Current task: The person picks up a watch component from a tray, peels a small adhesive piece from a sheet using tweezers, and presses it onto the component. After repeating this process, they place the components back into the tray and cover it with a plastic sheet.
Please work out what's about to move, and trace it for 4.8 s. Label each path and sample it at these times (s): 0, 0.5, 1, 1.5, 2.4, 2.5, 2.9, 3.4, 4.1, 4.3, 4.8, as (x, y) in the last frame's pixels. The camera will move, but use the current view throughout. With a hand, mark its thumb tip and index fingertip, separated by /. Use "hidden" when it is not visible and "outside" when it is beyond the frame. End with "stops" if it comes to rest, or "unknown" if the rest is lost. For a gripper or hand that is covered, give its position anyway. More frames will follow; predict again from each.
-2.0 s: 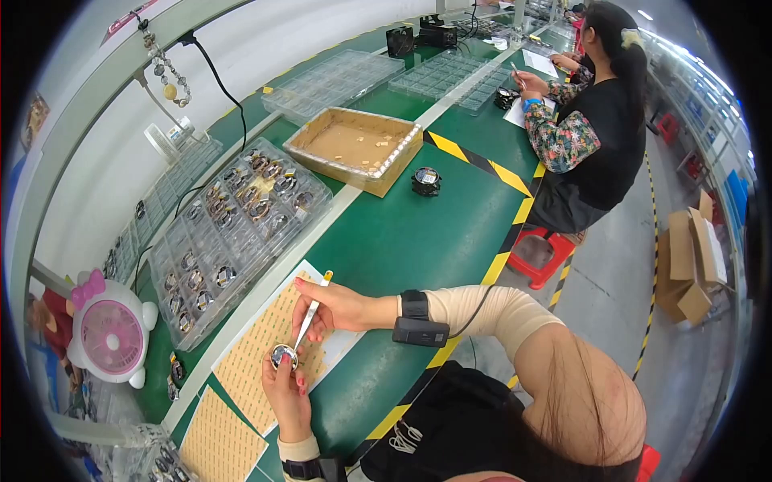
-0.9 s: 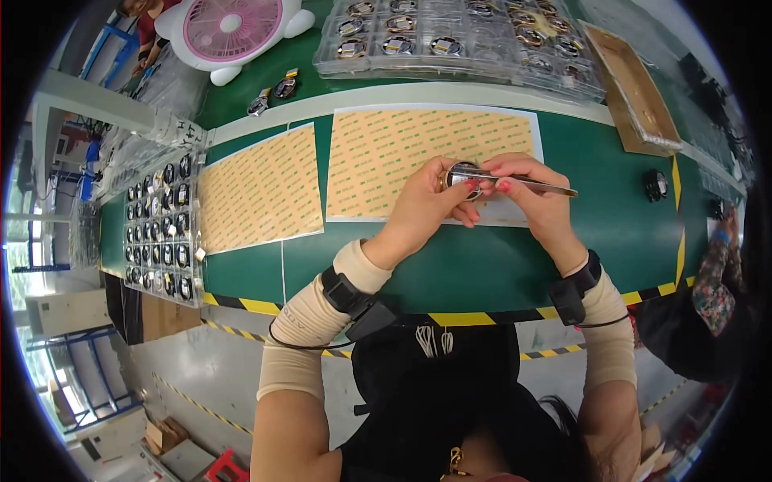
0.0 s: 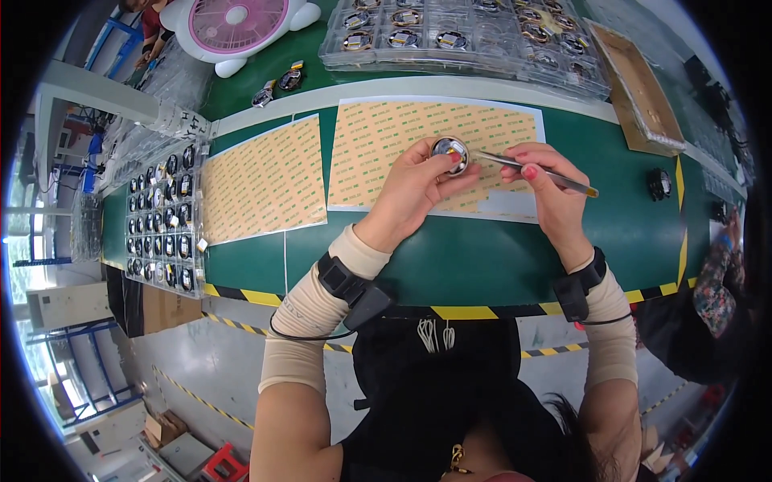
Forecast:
metal tweezers with yellow end: (537, 171) (527, 181) (530, 184) (528, 179) (506, 176) (506, 177) (498, 177) (574, 157) (522, 181) (529, 169) (546, 152)
round watch component: (449, 157) (454, 163) (450, 160) (462, 160) (440, 19) (446, 23) hidden hidden hidden hidden hidden
round watch component: hidden hidden hidden hidden (486, 7) (486, 7) (488, 5) (466, 28) (461, 169) (461, 174) (450, 164)
left hand: (452, 154)/(461, 145) (454, 157)/(459, 145) (448, 153)/(454, 143) (454, 160)/(464, 153) (435, 8)/(430, 0) (445, 0)/outside (489, 4)/outside (456, 21)/(468, 29) (446, 148)/(476, 152) (446, 149)/(477, 155) (438, 143)/(467, 145)
right hand: (528, 167)/(518, 154) (509, 178)/(503, 168) (513, 176)/(506, 165) (512, 174)/(504, 161) (486, 180)/(475, 179) (486, 178)/(475, 179) (479, 182)/(469, 180) (553, 141)/(545, 130) (505, 173)/(492, 162) (515, 162)/(502, 151) (541, 140)/(524, 130)

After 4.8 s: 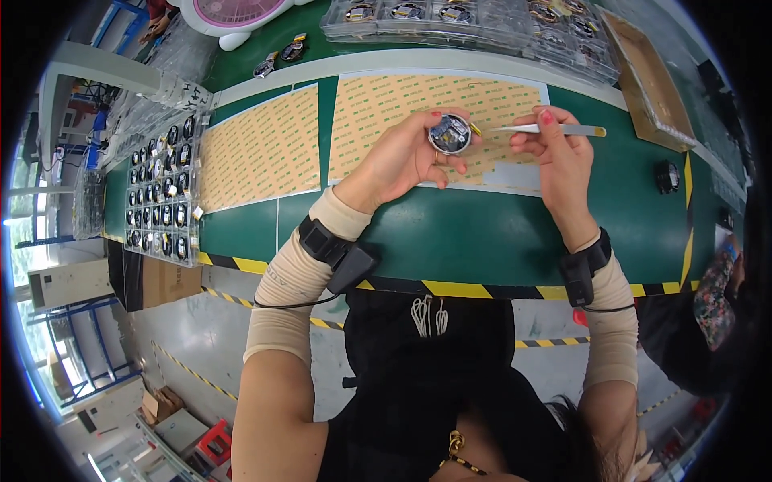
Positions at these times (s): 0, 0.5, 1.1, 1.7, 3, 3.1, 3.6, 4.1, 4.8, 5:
metal tweezers with yellow end: (550, 129) (488, 79) (492, 47) (543, 139) (529, 129) (529, 128) (529, 131) (536, 143) (520, 155) (523, 148)
round watch component: (449, 134) (445, 128) (444, 126) (448, 130) (456, 142) (456, 144) (456, 145) (450, 138) (453, 153) (454, 155)
left hand: (437, 113)/(468, 118) (428, 102)/(473, 118) (428, 102)/(471, 117) (438, 113)/(468, 121) (447, 120)/(474, 133) (448, 120)/(474, 133) (455, 122)/(478, 130) (454, 143)/(470, 128) (447, 124)/(475, 143) (449, 122)/(476, 145)
right hand: (545, 115)/(528, 106) (483, 80)/(479, 74) (479, 60)/(476, 64) (543, 119)/(526, 129) (522, 117)/(507, 112) (524, 116)/(510, 114) (526, 121)/(515, 120) (521, 140)/(516, 131) (506, 157)/(500, 150) (511, 146)/(500, 145)

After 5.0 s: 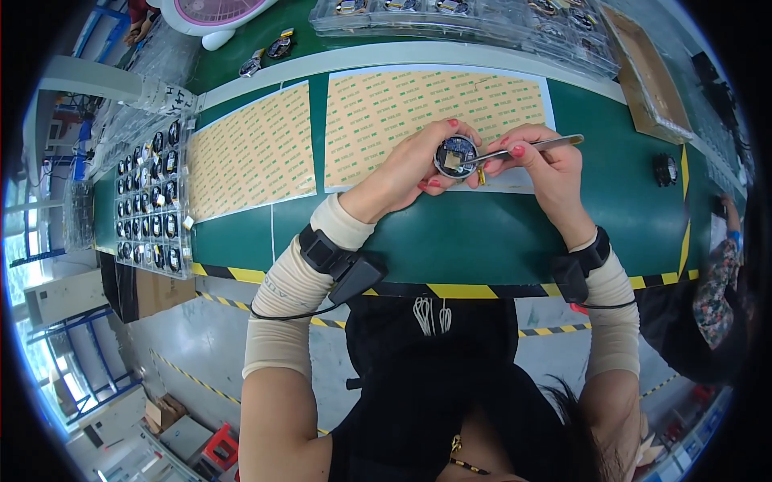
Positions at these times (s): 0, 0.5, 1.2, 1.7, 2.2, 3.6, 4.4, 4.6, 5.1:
metal tweezers with yellow end: (527, 148) (577, 133) (512, 139) (487, 149) (490, 144) (498, 146) (495, 159) (481, 175) (497, 174)
round watch component: (456, 157) (449, 137) (461, 147) (456, 141) (461, 144) (469, 149) (466, 147) (460, 139) (458, 135)
left hand: (449, 122)/(478, 145) (438, 114)/(472, 127) (459, 135)/(473, 128) (451, 127)/(460, 123) (454, 133)/(459, 123) (455, 135)/(478, 126) (460, 140)/(474, 129) (451, 128)/(467, 116) (448, 128)/(463, 110)
right hand: (516, 147)/(504, 146) (559, 118)/(548, 106) (500, 145)/(497, 120) (490, 153)/(483, 137) (498, 154)/(488, 133) (494, 153)/(480, 135) (491, 153)/(485, 134) (488, 158)/(480, 143) (500, 154)/(492, 139)

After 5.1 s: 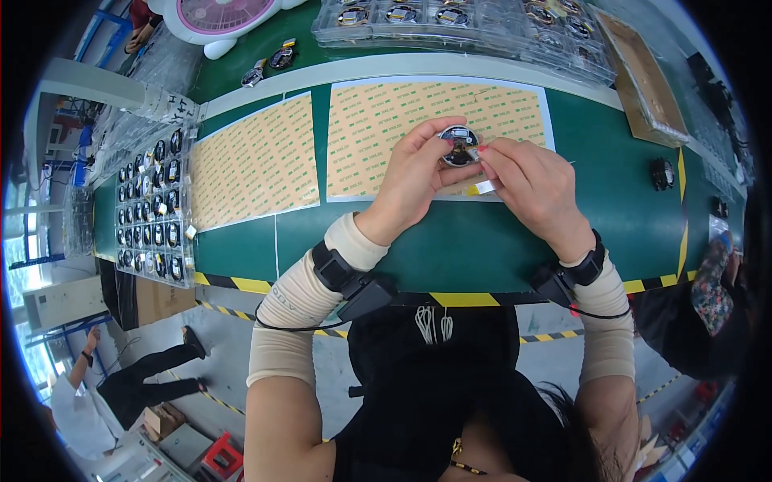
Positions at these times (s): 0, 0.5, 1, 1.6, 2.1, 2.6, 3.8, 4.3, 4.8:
metal tweezers with yellow end: (497, 183) (481, 192) (516, 156) (520, 163) (517, 167) (508, 151) (490, 162) stops
round watch component: (458, 146) (458, 153) (471, 152) (494, 170) (496, 168) (481, 161) (239, 76) (241, 78) hidden
left hand: (448, 139)/(463, 120) (455, 148)/(461, 129) (466, 159)/(480, 129) (477, 162)/(499, 149) (476, 168)/(498, 156) (459, 140)/(486, 143) (236, 72)/(233, 69) (234, 73)/(235, 73) (264, 77)/(245, 80)
right hand: (500, 164)/(492, 149) (490, 172)/(481, 155) (488, 151)/(492, 137) (492, 175)/(499, 166) (484, 175)/(494, 166) (484, 169)/(490, 167) (487, 159)/(487, 151) stops

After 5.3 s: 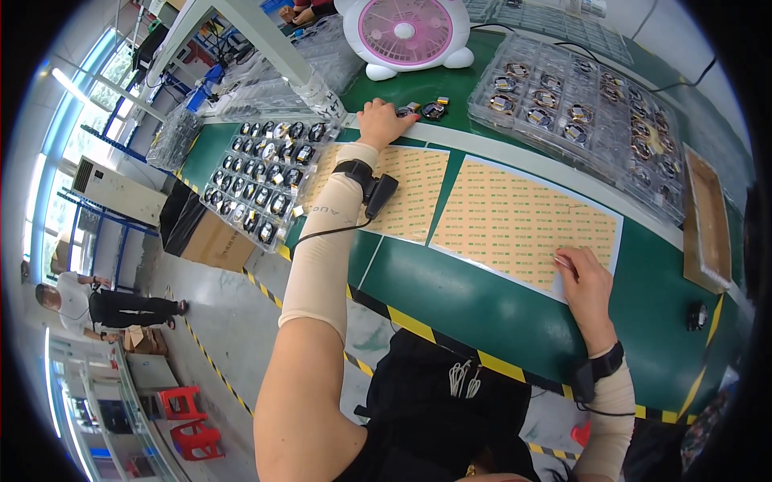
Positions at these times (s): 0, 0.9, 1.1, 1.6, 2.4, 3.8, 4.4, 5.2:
metal tweezers with yellow end: (564, 266) (560, 262) (564, 265) (560, 264) (550, 264) (632, 265) (593, 294) (598, 252)
round watch component: (580, 67) (580, 67) (580, 67) (580, 67) hidden (546, 252) (548, 248) (551, 243)
left hand: (413, 119)/(394, 109) (418, 98)/(413, 93) (492, 147)/(493, 143) (527, 114)/(531, 113) (588, 87)/(587, 80) (548, 248)/(561, 247) unknown
right hand: (563, 262)/(565, 255) (562, 260)/(563, 254) (565, 261)/(565, 253) (560, 263)/(561, 255) (552, 264)/(555, 256) (610, 250)/(611, 243) (578, 295)/(577, 289) (588, 244)/(583, 241)

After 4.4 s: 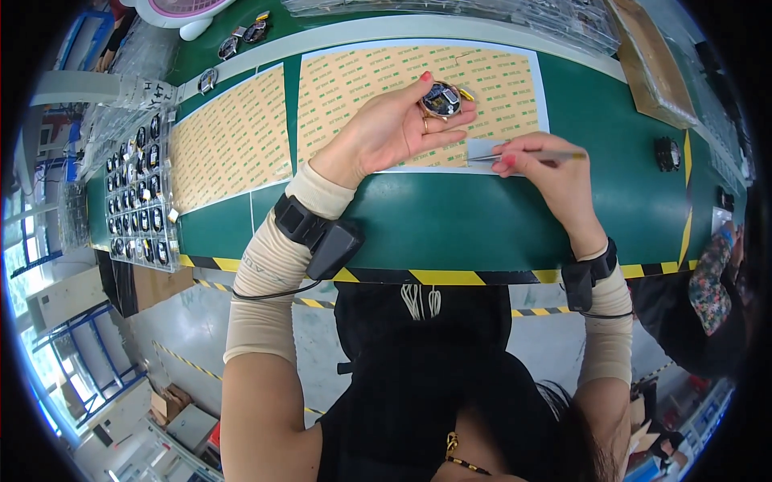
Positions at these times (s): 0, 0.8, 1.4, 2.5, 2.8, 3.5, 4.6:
metal tweezers with yellow end: (531, 155) (517, 102) (519, 132) (676, 113) (643, 106) (521, 103) (476, 161)
round watch component: (441, 118) (443, 110) (437, 106) (452, 106) (449, 111) (455, 124) (442, 117)
right hand: (510, 163)/(506, 156) (499, 96)/(491, 95) (499, 127)/(495, 112) (669, 91)/(670, 82) (510, 89)/(501, 67) (496, 108)/(492, 97) (478, 131)/(469, 116)

